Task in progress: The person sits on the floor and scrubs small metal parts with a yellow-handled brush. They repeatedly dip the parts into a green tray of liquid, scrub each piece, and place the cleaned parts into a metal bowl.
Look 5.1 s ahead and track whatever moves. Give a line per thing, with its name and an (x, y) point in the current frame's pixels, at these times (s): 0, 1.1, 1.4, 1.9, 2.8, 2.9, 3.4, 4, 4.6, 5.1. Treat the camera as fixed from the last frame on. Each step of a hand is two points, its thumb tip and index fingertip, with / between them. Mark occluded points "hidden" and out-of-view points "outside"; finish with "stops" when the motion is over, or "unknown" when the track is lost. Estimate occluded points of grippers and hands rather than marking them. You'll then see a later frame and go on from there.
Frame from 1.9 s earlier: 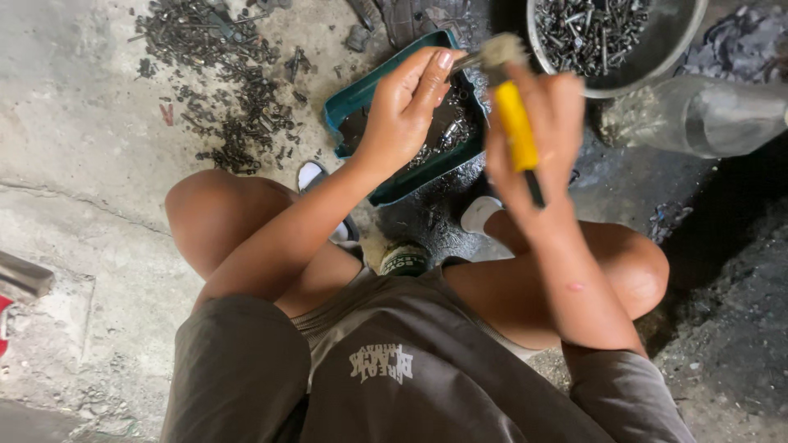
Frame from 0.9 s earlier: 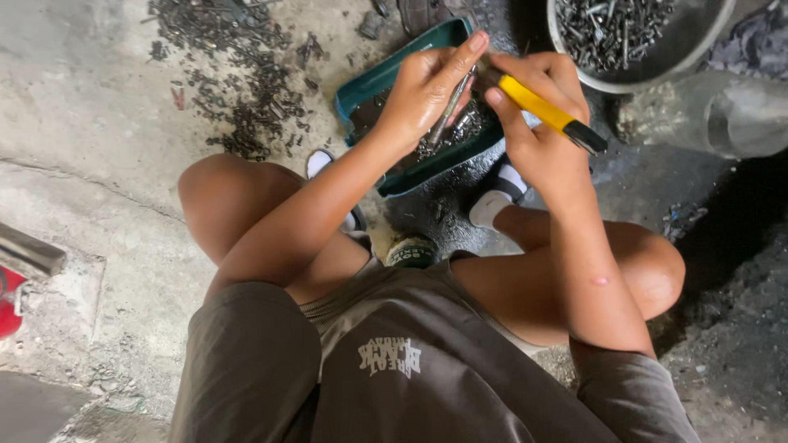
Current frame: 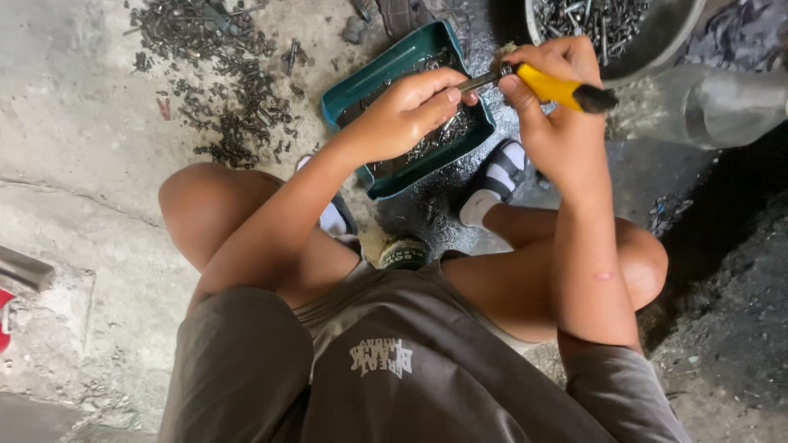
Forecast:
yellow-handled brush: (545, 84) (551, 113) (531, 117) (615, 92) (513, 136) (560, 115) (514, 137) (549, 130) (564, 104) (496, 178)
long metal bolt: (478, 82) (463, 72) (466, 75) (444, 61) (453, 72) (454, 73) (459, 79) (455, 70) (477, 95) (460, 76)
left hand: (460, 95)/(472, 104) (451, 65)/(455, 79) (451, 67)/(454, 84) (426, 58)/(433, 82) (448, 91)/(451, 69) (451, 88)/(456, 74) (447, 66)/(453, 96) (435, 59)/(419, 108) (461, 82)/(468, 105) (453, 83)/(462, 58)
right hand: (506, 82)/(517, 64) (491, 99)/(501, 83) (488, 101)/(499, 87) (564, 64)/(588, 52) (499, 108)/(511, 103) (497, 106)/(512, 98) (484, 107)/(496, 92) (519, 100)/(525, 92) (508, 95)/(514, 70) (494, 121)/(502, 112)

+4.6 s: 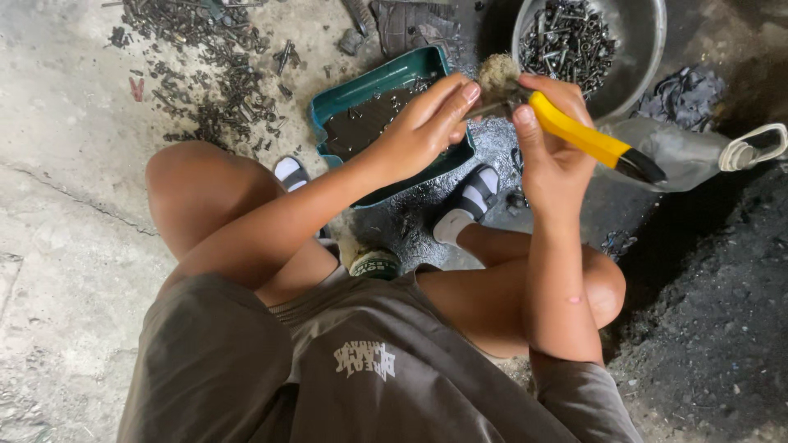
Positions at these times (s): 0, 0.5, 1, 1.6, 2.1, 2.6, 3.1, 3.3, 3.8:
yellow-handled brush: (564, 126) (504, 183) (541, 127) (504, 161) (566, 128) (503, 185) (523, 175) (550, 128) (583, 157)
long metal bolt: (488, 108) (475, 89) (462, 69) (456, 95) (455, 89) (462, 83) (469, 77) (459, 63) (469, 92)
left hand: (476, 94)/(476, 117) (468, 95)/(476, 73) (453, 74)/(462, 85) (455, 75)/(467, 81) (454, 78)/(438, 112) (455, 88)/(428, 121) (474, 91)/(477, 76) (465, 82)/(468, 63) (473, 98)/(482, 81)
right hand: (516, 112)/(523, 90) (506, 132)/(517, 122) (518, 102)/(529, 87) (507, 112)/(514, 99) (543, 112)/(560, 101) (499, 131)/(512, 130) (523, 134)/(544, 117) (526, 101)/(545, 86) (538, 125)/(557, 104)

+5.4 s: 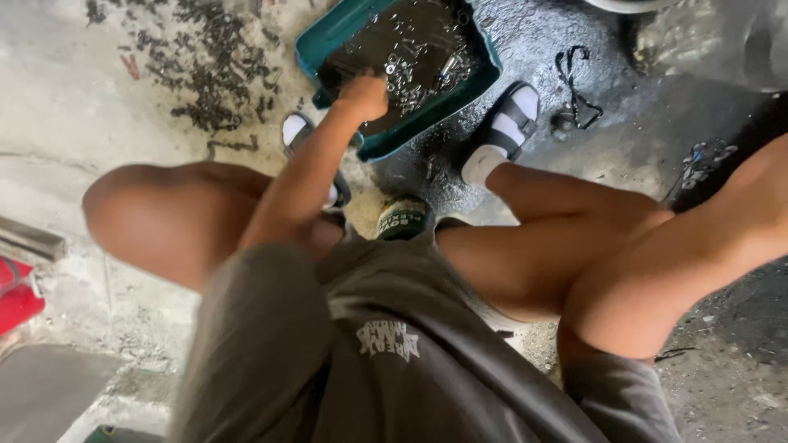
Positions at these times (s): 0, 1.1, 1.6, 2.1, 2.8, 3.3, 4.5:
yellow-handled brush: hidden hidden hidden (584, 72) (545, 84) (449, 104) (572, 60)
handful of metal bolts and nuts: hidden hidden (407, 116) (391, 82) (418, 83) (423, 77) hidden
left hand: (389, 94)/(386, 78) (440, 97)/(433, 92) (429, 91)/(430, 107) (395, 35)/(414, 72) (417, 32)/(440, 78) (416, 21)/(440, 65) (456, 61)/(457, 67)

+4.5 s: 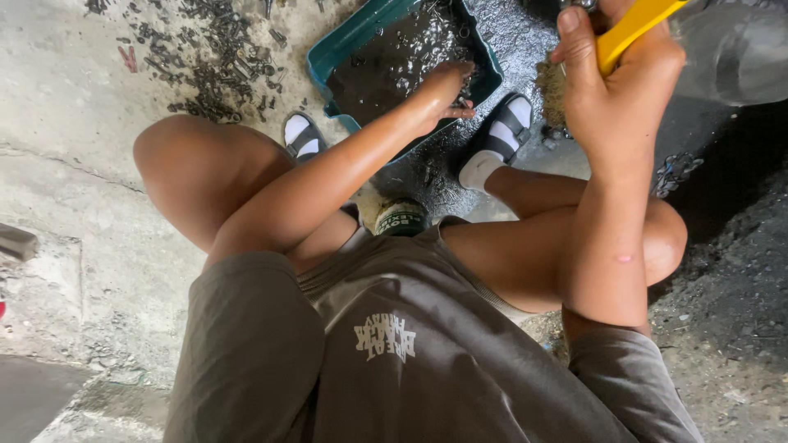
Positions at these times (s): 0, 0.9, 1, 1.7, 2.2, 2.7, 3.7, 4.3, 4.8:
yellow-handled brush: (613, 43) (593, 64) (623, 57) (606, 77) (572, 85) (581, 66) (672, 83) (540, 115) (514, 135)
short metal bolt: hidden (465, 58) (463, 54) (485, 32) (474, 35) (463, 42) (442, 55) (453, 61) (438, 37)
left hand: (472, 62)/(471, 69) (474, 5)/(496, 55) (469, 9)/(501, 38) (473, 31)/(491, 47) (472, 24)/(481, 32) (465, 25)/(483, 20) (453, 12)/(445, 72) (463, 9)/(456, 48) outside/(427, 33)
right hand: (571, 18)/(577, 2) (557, 32)/(538, 31) (603, 11)/(572, 16) (546, 46)/(569, 17) (532, 50)/(558, 20) (534, 38)/(561, 4) (620, 49)/(640, 17) (503, 91)/(530, 65) (485, 95)/(504, 73)

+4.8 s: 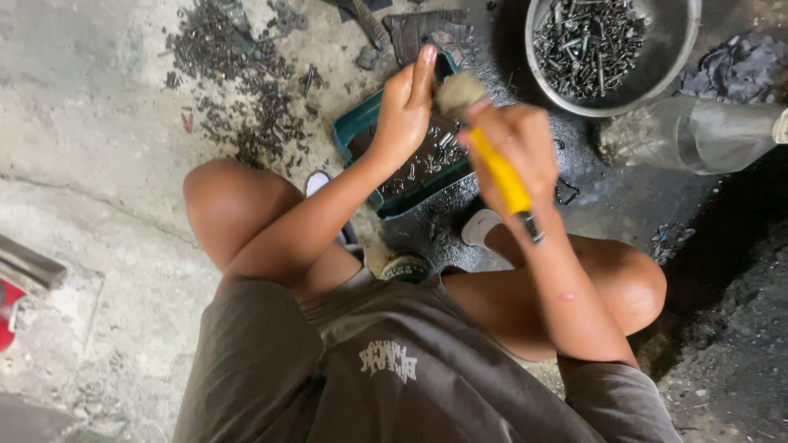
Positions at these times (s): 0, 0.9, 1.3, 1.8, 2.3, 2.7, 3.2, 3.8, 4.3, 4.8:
yellow-handled brush: (488, 155) (481, 164) (477, 176) (525, 136) (749, 126) (762, 123) (711, 100) (662, 79) (662, 38) (661, 61)
left hand: (428, 58)/(427, 95) (428, 62)/(434, 66) (444, 72)/(433, 78) (424, 56)/(428, 84) (452, 135)/(458, 137) (456, 78)/(466, 87) (417, 149)/(413, 138) (467, 119)/(469, 102) (496, 129)/(492, 127) (467, 154)/(458, 153)
right hand: (465, 127)/(475, 106) (454, 144)/(457, 118) (456, 146)/(463, 121) (498, 129)/(512, 104) (706, 83)/(735, 71) (734, 87)/(760, 73) (690, 124)/(688, 110) (678, 100)/(682, 92) (636, 35)/(647, 25) (622, 68)/(635, 35)

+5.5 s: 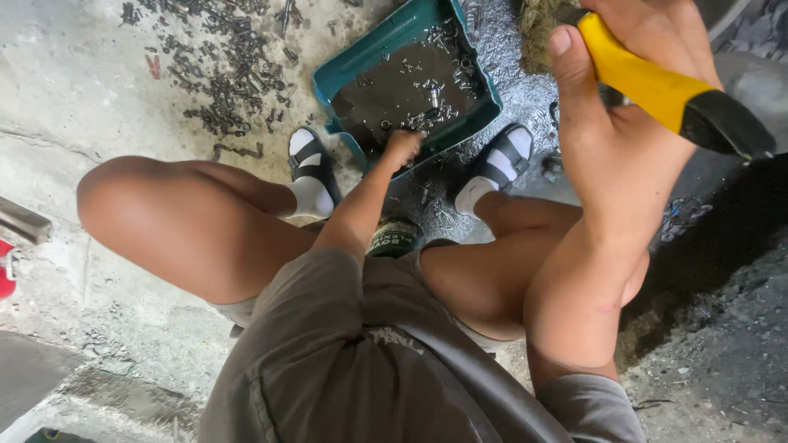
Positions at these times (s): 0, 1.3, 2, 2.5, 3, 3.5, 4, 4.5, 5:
yellow-handled brush: (630, 74) (429, 117) (443, 140) (435, 114) (463, 73) (399, 64) (364, 59) (386, 60) (343, 115)
handful of small dark metal parts: hidden (377, 53) (389, 58) (405, 72) (340, 18) outside outside (227, 106) (341, 112)
left hand: (437, 119)/(429, 135) (375, 0)/(386, 38) (387, 9)/(399, 32) (407, 21)/(423, 36) outside/(329, 22) outside outside (211, 55)/(233, 97) (330, 73)/(354, 76)
right hand: (569, 64)/(585, 22) (388, 111)/(390, 85) (389, 115)/(395, 101) (390, 96)/(399, 73) (435, 71)/(442, 56) (358, 85)/(359, 61) (361, 73)/(353, 30) (365, 49)/(370, 39) (297, 115)/(303, 82)

